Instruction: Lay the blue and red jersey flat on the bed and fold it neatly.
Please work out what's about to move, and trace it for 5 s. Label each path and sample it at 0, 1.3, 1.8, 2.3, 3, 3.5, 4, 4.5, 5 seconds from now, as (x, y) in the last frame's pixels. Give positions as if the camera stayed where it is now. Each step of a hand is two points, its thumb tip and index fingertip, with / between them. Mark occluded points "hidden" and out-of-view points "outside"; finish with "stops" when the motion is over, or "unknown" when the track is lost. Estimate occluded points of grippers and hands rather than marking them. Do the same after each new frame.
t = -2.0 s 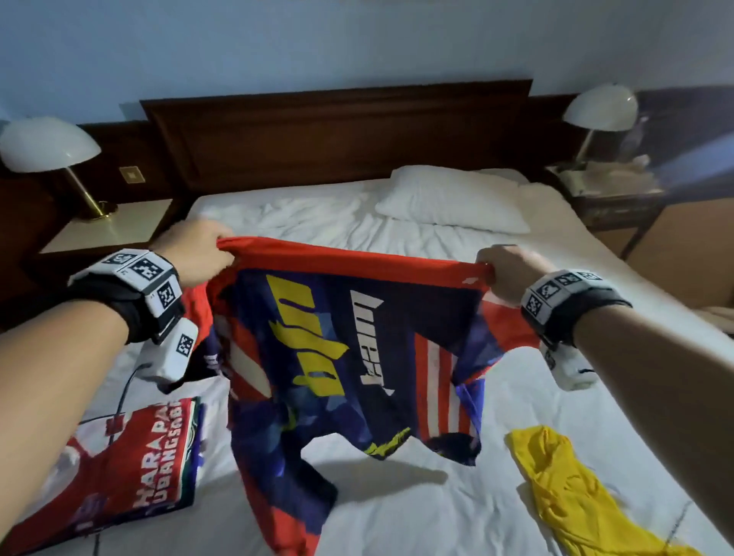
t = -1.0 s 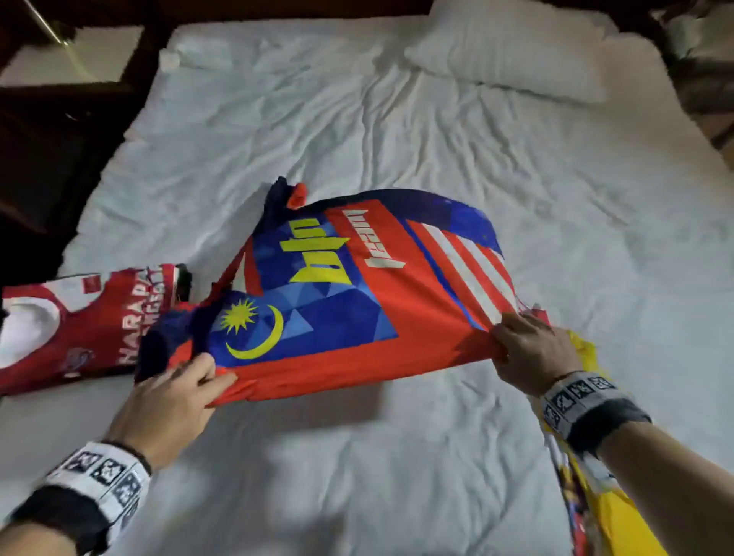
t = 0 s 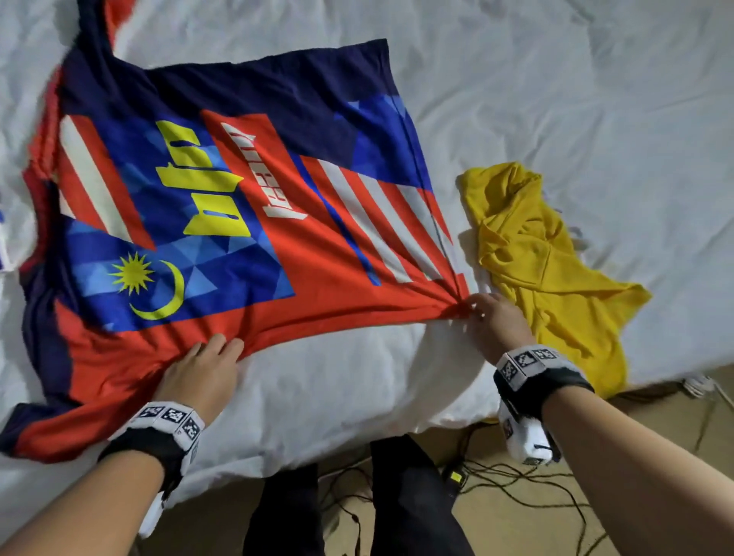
blue and red jersey: (247, 193) (198, 205) (151, 223) (145, 240) (147, 260) (159, 244) (194, 217) (147, 196) (108, 222)
left hand: (222, 379)/(227, 367) (61, 392)/(44, 391) (77, 506)/(53, 525) (80, 447)/(78, 452) (43, 481)/(44, 467) (33, 463)/(7, 507) (12, 426)/(7, 444) (8, 299)/(20, 310) outside
right hand: (477, 313)/(465, 306) (166, 373)/(202, 385) (153, 410)/(158, 413) (112, 416)/(145, 400) (132, 451)/(144, 451) (159, 437)/(175, 451) (177, 330)/(188, 337) (27, 187)/(32, 187) outside

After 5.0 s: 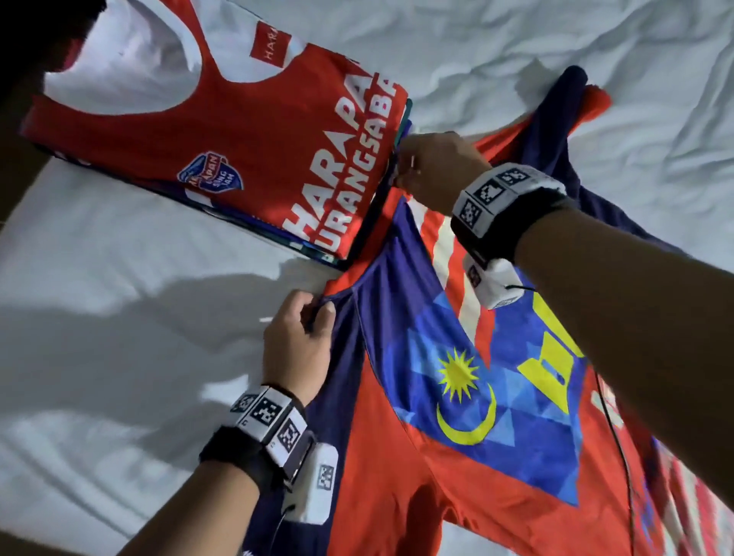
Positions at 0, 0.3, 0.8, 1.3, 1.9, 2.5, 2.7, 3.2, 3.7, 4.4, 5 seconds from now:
blue and red jersey: (556, 373) (558, 360) (555, 389) (603, 381) (616, 395) (617, 386) (606, 375) (591, 365) (593, 364) (596, 366) (580, 354)
left hand: (325, 304)/(321, 311) (332, 320)/(316, 341) (328, 364)/(292, 391) (393, 484)/(375, 432) (434, 553)/(428, 537) (575, 501)/(554, 439) (587, 466)/(554, 404) (593, 455)/(559, 398) (600, 452)/(569, 400) (567, 365)/(525, 322) (539, 334)/(515, 294)
right hand: (408, 177)/(401, 176) (420, 168)/(413, 155) (432, 189)/(421, 173) (495, 499)/(491, 462) outside (676, 511)/(675, 470) (725, 466)/(718, 441) (718, 366)/(717, 339) outside (691, 284)/(676, 268) (680, 239)/(671, 236)

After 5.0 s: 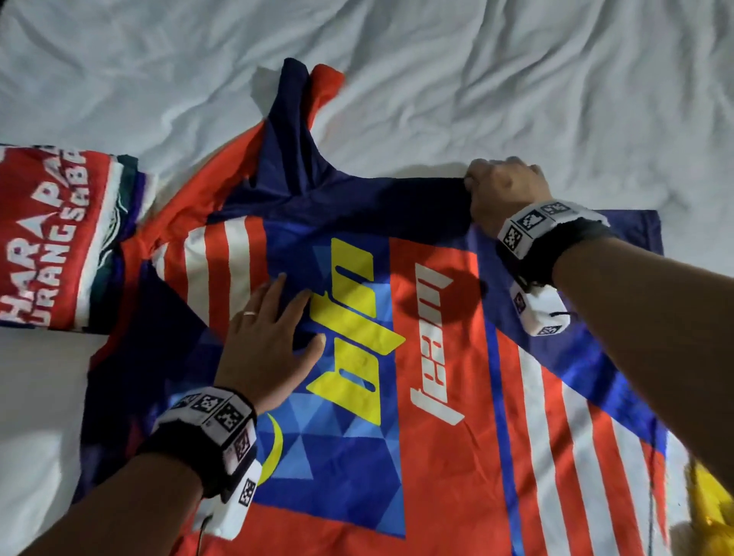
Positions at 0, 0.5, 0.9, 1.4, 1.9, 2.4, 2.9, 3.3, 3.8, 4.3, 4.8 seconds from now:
blue and red jersey: (390, 344) (388, 347) (387, 340) (403, 355) (406, 387) (388, 406) (392, 396) (396, 358) (388, 308) (396, 314) (391, 320)
left hand: (318, 338)/(304, 300) (364, 359)/(350, 307) (452, 401)/(444, 342) (482, 442)/(474, 374) outside/(383, 518) outside (209, 516)/(221, 520) (247, 386)/(259, 378) (273, 313)/(279, 306) (388, 410)/(385, 348) (342, 447)/(350, 390)
right hand: (473, 179)/(472, 177) (513, 218)/(501, 201) (642, 237)/(631, 218) (678, 403)/(686, 391) outside outside outside (629, 464)/(608, 455) (632, 387)/(616, 375) (502, 403)/(506, 365) (542, 487)/(542, 412)

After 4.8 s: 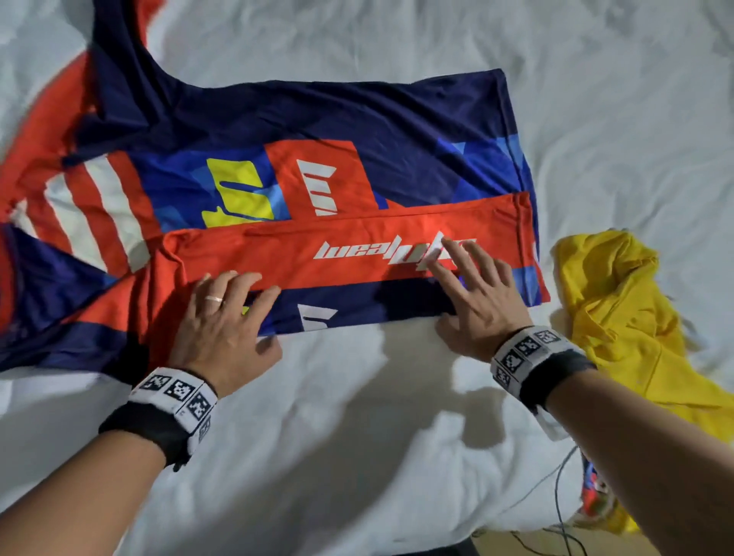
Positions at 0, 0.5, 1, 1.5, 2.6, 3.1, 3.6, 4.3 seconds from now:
blue and red jersey: (281, 212) (277, 235) (288, 375) (304, 390) (242, 441) (221, 447) (232, 400) (185, 476)
left hand: (269, 337)/(266, 291) (164, 349)/(216, 311) (166, 526)/(223, 471) outside/(239, 486) outside/(2, 542) outside (12, 537)/(6, 553) outside
right hand: (447, 316)/(435, 258) (480, 315)/(460, 295) (523, 468)/(501, 428) (557, 466)/(539, 429) outside/(187, 518) (156, 373)/(179, 390) (158, 426)/(138, 374) outside

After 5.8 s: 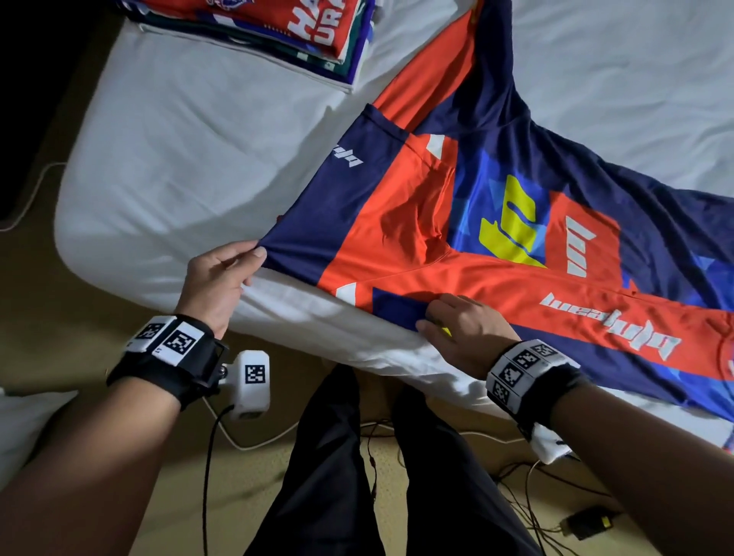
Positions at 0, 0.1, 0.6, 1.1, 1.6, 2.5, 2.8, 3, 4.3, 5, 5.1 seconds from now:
blue and red jersey: (539, 252) (542, 253) (548, 246) (537, 255) (568, 254) (556, 252) (562, 250) (546, 250) (535, 228) (498, 207) (494, 204)
left hand: (260, 252)/(260, 244) (264, 258)/(266, 250) (342, 267)/(344, 253) (455, 268)/(455, 260) (487, 253)/(476, 251) (513, 335)/(497, 277) (516, 342)/(507, 278) (516, 348)/(508, 280) (327, 228)/(300, 215) (286, 236)/(280, 224) (285, 236)/(286, 235)
right hand: (421, 326)/(432, 327) (423, 321)/(432, 326) (501, 278)/(499, 268) outside/(732, 346) outside outside (656, 363)/(666, 334) (685, 353)/(705, 336) (432, 151)/(437, 133) (471, 134)/(473, 124) (428, 120)/(428, 106)

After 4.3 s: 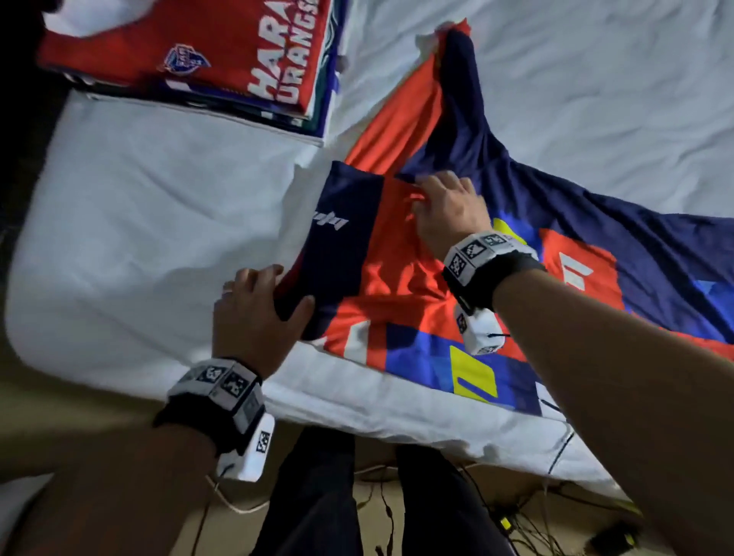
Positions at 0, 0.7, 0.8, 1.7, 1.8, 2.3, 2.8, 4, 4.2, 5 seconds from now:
blue and red jersey: (533, 281) (494, 267) (490, 266) (513, 278) (518, 273) (518, 291) (506, 275) (543, 294) stops
left hand: (311, 301)/(281, 282) (267, 313)/(259, 301) (266, 314)/(267, 312) (265, 320)/(263, 316) (253, 321)/(248, 310) (336, 331)/(314, 284) (352, 350)/(315, 282) (305, 328)/(316, 320) (311, 342)/(303, 333) (353, 359)/(339, 347)
right hand: (415, 203)/(418, 182) (454, 181)/(454, 169) (408, 171)/(405, 155) (379, 274)/(379, 238) (382, 271)/(383, 236) (396, 190)/(403, 167) (387, 156)/(373, 140) (486, 386)/(487, 386) (483, 390)/(488, 393) (475, 396)/(482, 398)

